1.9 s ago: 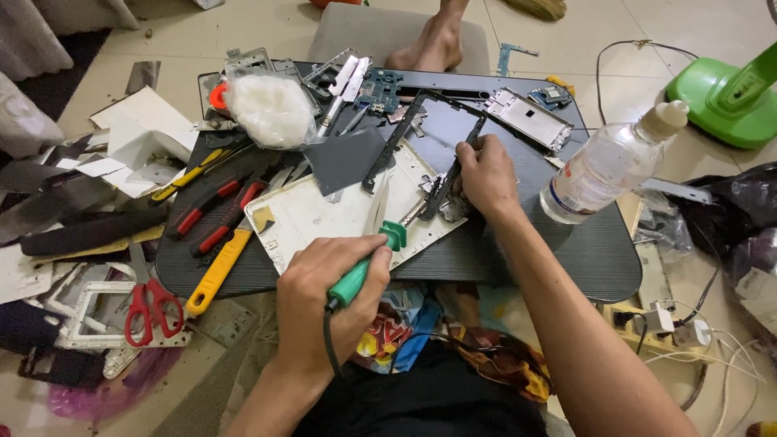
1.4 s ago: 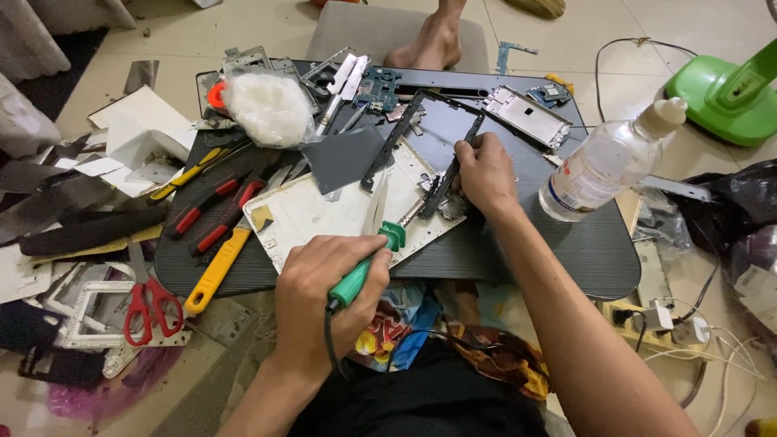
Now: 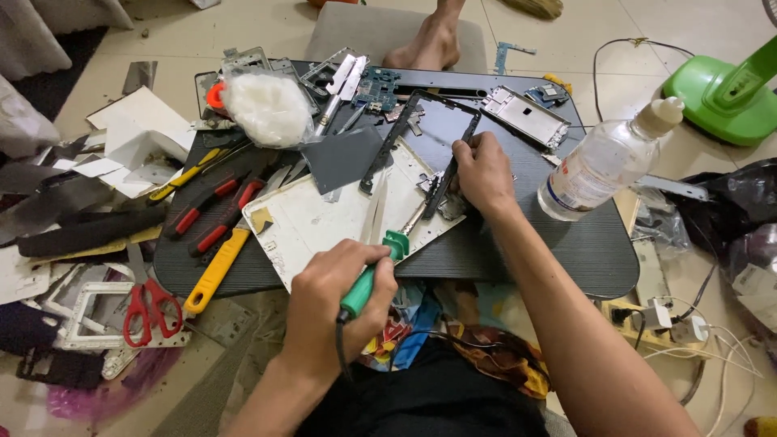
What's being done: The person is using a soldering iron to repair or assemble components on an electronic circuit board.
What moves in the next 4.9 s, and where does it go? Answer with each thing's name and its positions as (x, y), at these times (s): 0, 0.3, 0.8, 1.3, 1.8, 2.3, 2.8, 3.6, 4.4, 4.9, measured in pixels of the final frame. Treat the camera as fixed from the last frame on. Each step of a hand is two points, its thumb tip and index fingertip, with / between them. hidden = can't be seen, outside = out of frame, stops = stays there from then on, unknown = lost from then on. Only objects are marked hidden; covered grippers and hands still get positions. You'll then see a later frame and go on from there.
green-handled soldering iron: (381, 262) (383, 267) (381, 254) (383, 256) (380, 258) (389, 253) (394, 245) (387, 257) (395, 246) (386, 250)
left hand: (387, 267)/(391, 258) (387, 273)/(394, 263) (387, 261)/(390, 251) (387, 265)/(393, 257) (384, 268)/(388, 261) (395, 261)/(396, 260) (400, 255)/(398, 257) (400, 253)/(401, 256) (407, 244)/(401, 249) (402, 248)/(397, 254)

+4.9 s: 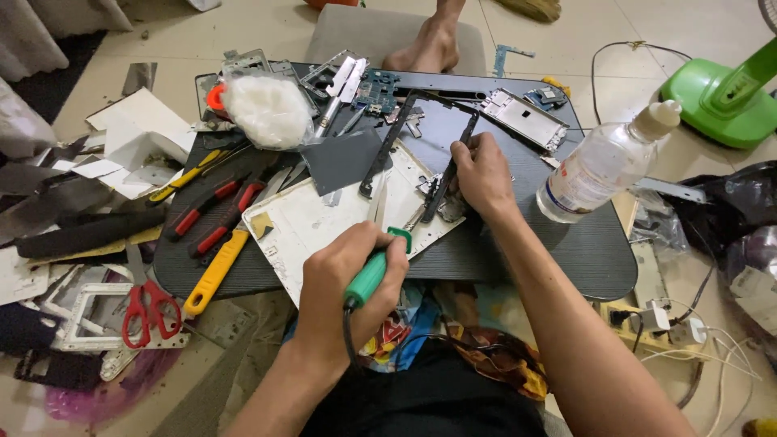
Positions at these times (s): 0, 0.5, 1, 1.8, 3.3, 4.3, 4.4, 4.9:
left hand: (402, 251)/(397, 256) (406, 245)/(397, 251) (410, 241)/(396, 252) (394, 250)/(390, 257) (414, 248)/(403, 257) (395, 231)/(398, 250) (401, 243)/(398, 247) (395, 245)/(390, 254)

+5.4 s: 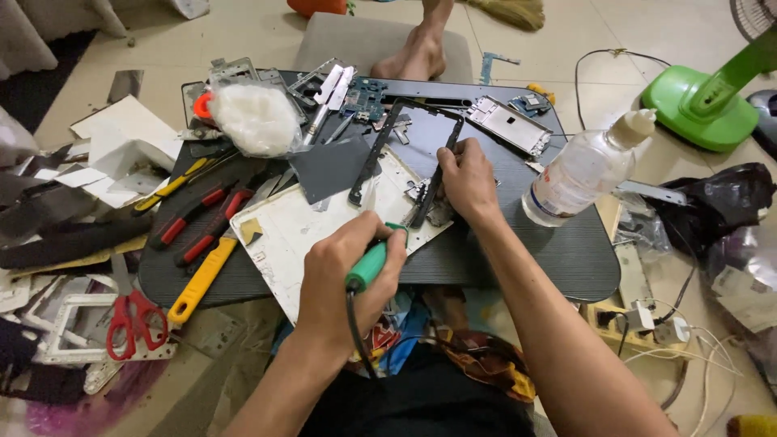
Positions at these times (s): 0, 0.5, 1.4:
left hand: (401, 232)/(394, 253) (410, 261)/(388, 247) (401, 255)/(392, 252)

